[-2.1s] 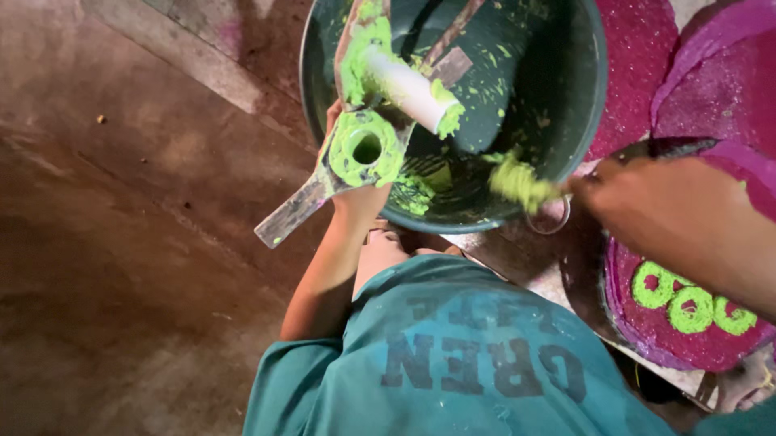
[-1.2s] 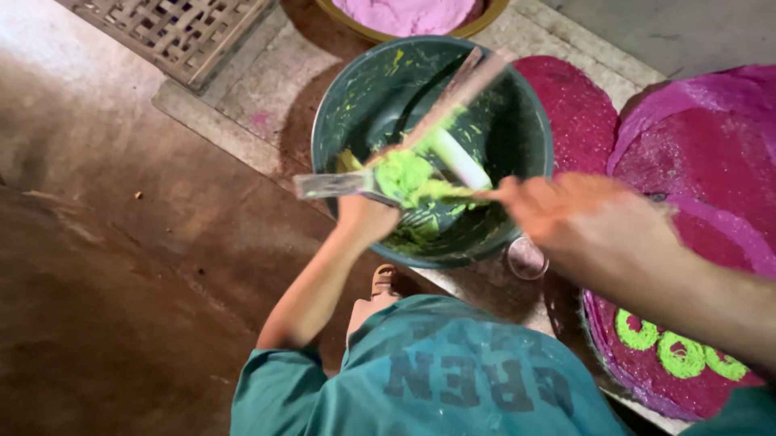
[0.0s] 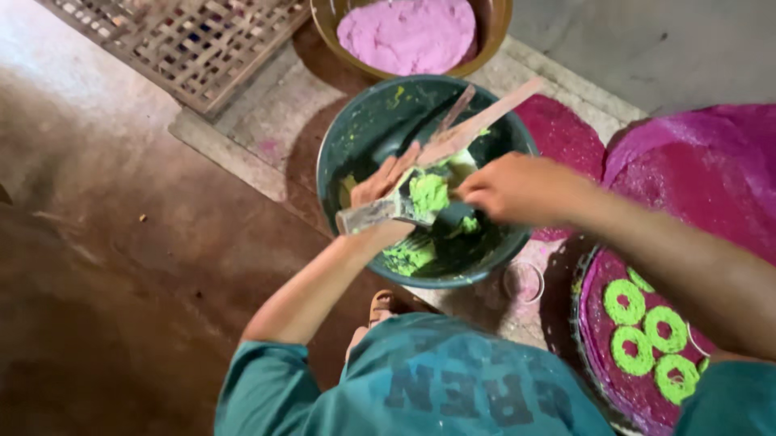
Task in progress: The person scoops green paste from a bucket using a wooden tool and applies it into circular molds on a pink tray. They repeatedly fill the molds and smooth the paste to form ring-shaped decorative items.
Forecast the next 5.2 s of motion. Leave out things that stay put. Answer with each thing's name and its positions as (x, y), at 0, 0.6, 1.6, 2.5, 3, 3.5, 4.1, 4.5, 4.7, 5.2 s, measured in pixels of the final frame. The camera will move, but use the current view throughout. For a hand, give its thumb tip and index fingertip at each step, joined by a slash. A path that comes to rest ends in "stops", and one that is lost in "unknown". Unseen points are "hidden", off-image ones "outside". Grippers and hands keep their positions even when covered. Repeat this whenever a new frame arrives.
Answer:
wooden dough press with green paste: (424, 184) (416, 183) (407, 154) (370, 79) (722, 336) outside outside outside outside outside
short wooden spatula: (456, 194) (459, 200) (448, 153) (435, 224) (455, 205) stops
round tray with pink mesh liner: (667, 339) (667, 339) (667, 339) (667, 339) (667, 339) (667, 339) (679, 322) (661, 310) (692, 301) (714, 281)
left hand: (423, 199)/(422, 160) (427, 218)/(425, 165) (422, 168)/(398, 127) (392, 118)/(387, 106) (657, 358)/(676, 327) outside (587, 331)/(576, 282) (638, 208)/(659, 200) (745, 267)/outside (774, 227)/outside
right hand: (471, 209)/(464, 206) (478, 216)/(479, 209) (480, 193)/(466, 148) (468, 240)/(451, 220) outside outside outside outside outside outside

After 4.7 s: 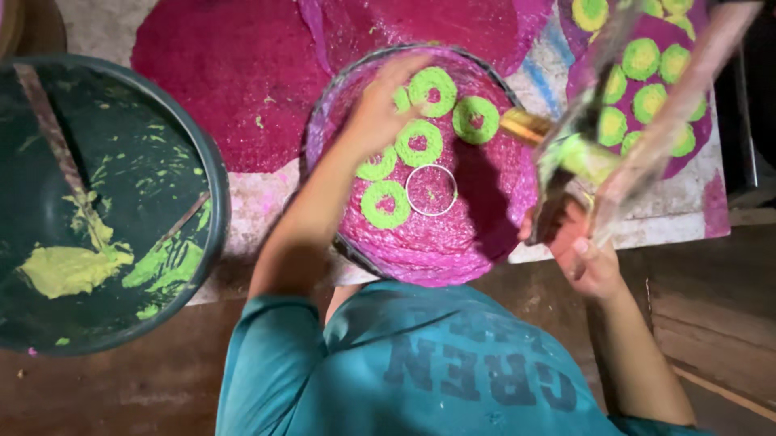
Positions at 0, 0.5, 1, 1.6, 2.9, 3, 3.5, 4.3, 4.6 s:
wooden dough press with green paste: (588, 157) (477, 168) (435, 149) (440, 134) (558, 164) (570, 160) (582, 149) (595, 176) (615, 194)
round tray with pink mesh liner: (422, 163) (413, 145) stops
white plastic ring mold: (430, 190) (430, 190) (430, 190) (430, 190) (378, 157) (302, 133) (272, 150) (273, 157) (273, 157)
white plastic ring mold: (305, 210) (305, 210) (305, 210) (305, 210) hidden hidden hidden hidden (267, 224)
left hand: (428, 107)/(433, 55) (367, 86)/(402, 52) (328, 78)/(337, 78) (341, 50)/(354, 52) (394, 186)/(346, 140) (331, 150)/(274, 119) (285, 172)/(279, 157) (328, 186)/(330, 182) (254, 184)/(257, 164)
right hand: (582, 242)/(540, 199) (537, 174)/(505, 213) (482, 159)/(481, 207) (473, 149)/(479, 178) (592, 212)/(529, 201) (604, 210)/(543, 197) (614, 208)/(554, 190) (617, 228)/(565, 209) (637, 251)/(586, 224)

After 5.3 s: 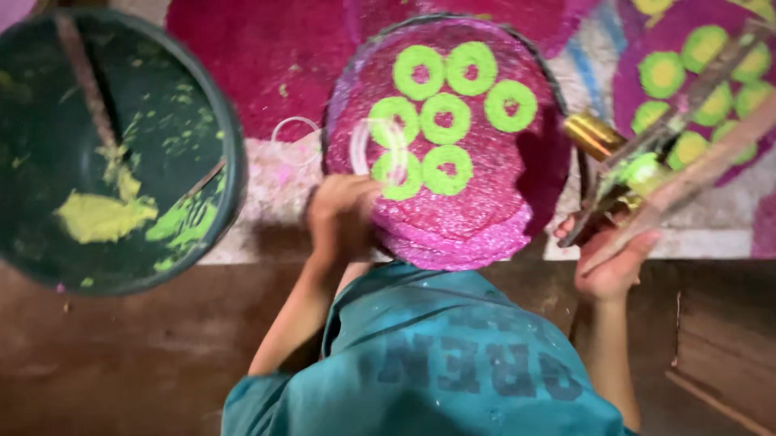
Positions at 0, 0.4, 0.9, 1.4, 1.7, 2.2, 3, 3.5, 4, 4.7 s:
wooden dough press with green paste: (649, 172) (646, 191) (543, 115) (534, 115) (518, 105) (559, 91) (653, 189) (666, 117) outside outside
wooden dough press with yellow paste: (596, 185) (596, 185) (596, 185) (596, 185) (596, 185) (596, 185) (596, 185) (596, 185) (596, 185) (659, 187)
white plastic ring mold: (378, 151) (486, 157) (491, 148) (491, 148) (491, 148) (491, 148) (482, 154) (489, 154) (489, 154) (497, 147)
left hand: (370, 200)/(372, 192) (477, 176)/(489, 166) (432, 28)/(461, 48) (451, 49)/(458, 65) (429, 21)/(441, 45) (460, 34)/(492, 36) (497, 175)/(500, 167) (115, 198)/(133, 182) (351, 208)/(345, 184) (515, 179)/(506, 109)
right hand: (660, 240)/(598, 204) (659, 260)/(595, 232) (579, 145)/(571, 194) (564, 144)/(578, 178) (541, 135)/(541, 148) (585, 127)/(601, 132) (645, 261)/(597, 242) (664, 170)/(603, 163) (503, 2)/outside (588, 220)/(612, 210)

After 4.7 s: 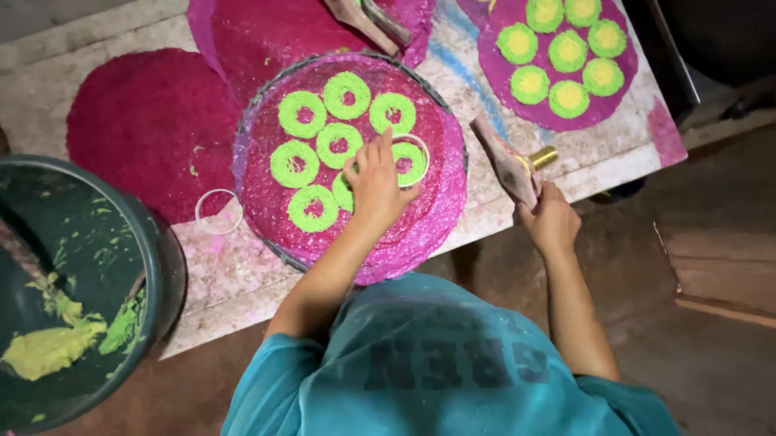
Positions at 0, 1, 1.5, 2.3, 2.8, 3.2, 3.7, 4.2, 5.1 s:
wooden dough press with yellow paste: (514, 170) outside outside outside outside outside outside outside outside
long wooden spatula: (22, 257) (22, 257) (22, 257) (4, 255) (77, 357) (65, 336) (58, 355) outside outside
white plastic ring mold: (405, 160) (281, 268) stops
left hand: (421, 188)/(386, 127) outside/(219, 423) outside outside outside outside outside outside outside
right hand: (518, 205)/(537, 189) outside/(236, 407) outside (18, 287)/outside (95, 367)/(64, 374) (87, 348)/(89, 338) (69, 362)/(55, 362) outside outside

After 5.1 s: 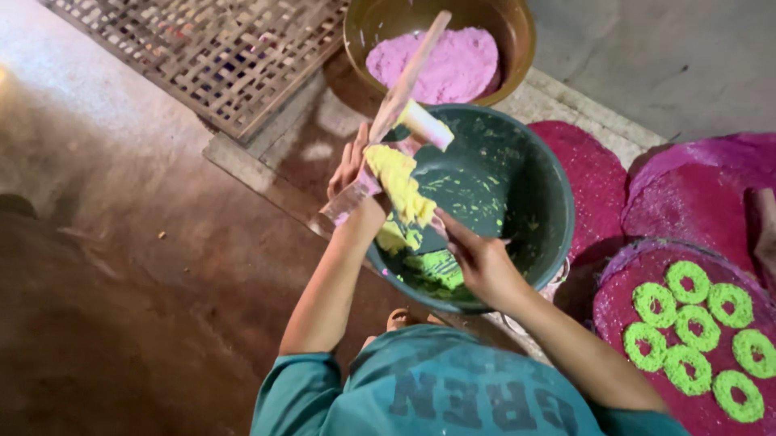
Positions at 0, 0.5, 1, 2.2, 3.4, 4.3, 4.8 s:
wooden dough press with yellow paste: (386, 155) (394, 155) (420, 201) (405, 204) (376, 172) (309, 117) (569, 240)
long wooden spatula: (436, 224) (455, 211) (486, 186) (497, 226) (414, 167) (467, 210) (487, 210)
left hand: (401, 163)/(387, 141) (408, 161)/(386, 121) (457, 222)/(449, 184) (415, 218)/(407, 178) (384, 174)/(362, 150) (341, 143)/(331, 145) (525, 282)/(544, 255)
right hand: (451, 244)/(439, 207) (469, 228)/(456, 195) (492, 199)/(483, 195) (526, 238)/(526, 232) (450, 217)/(427, 173) (481, 227)/(463, 212) (589, 206)/(592, 153)

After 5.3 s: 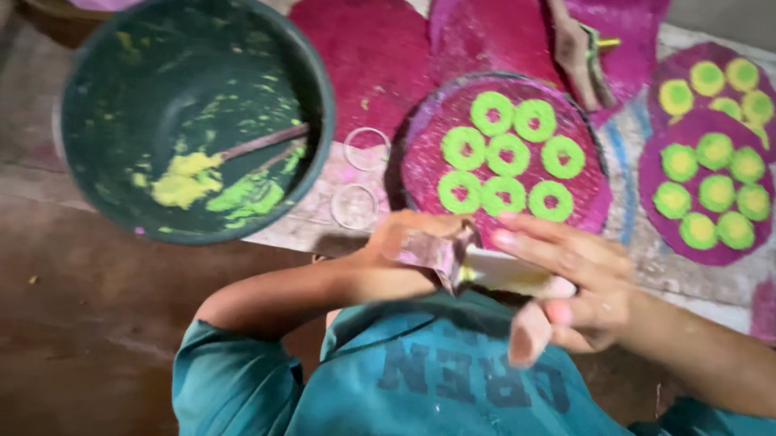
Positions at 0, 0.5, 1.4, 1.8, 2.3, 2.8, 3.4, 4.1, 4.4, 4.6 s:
wooden dough press with yellow paste: (491, 269) (584, 161) (510, 149) (522, 138) (516, 123) (543, 130) (585, 102) (504, 113) (499, 113) (494, 127)
round tray with pink mesh liner: (507, 170) (507, 170) (507, 170) (507, 170) (507, 170) (507, 170) (473, 170) (475, 146) stops
left hand: (478, 283)/(488, 250) (561, 198)/(578, 143) (427, 58)/(449, 63) (438, 34)/(468, 40) (438, 30)/(456, 40) (410, 77)/(412, 60) (397, 121)/(404, 94) (427, 26)/(446, 38) (423, 31)/(440, 44) (420, 25)/(448, 44)
right hand: (536, 324)/(554, 299) (688, 193)/(569, 211) (561, 178)/(531, 218) (558, 171)/(523, 199) (555, 145)/(532, 193) (607, 154)/(529, 160) (620, 159)/(575, 141) (531, 140)/(522, 181) (524, 140)/(522, 182) (521, 156)/(505, 193)

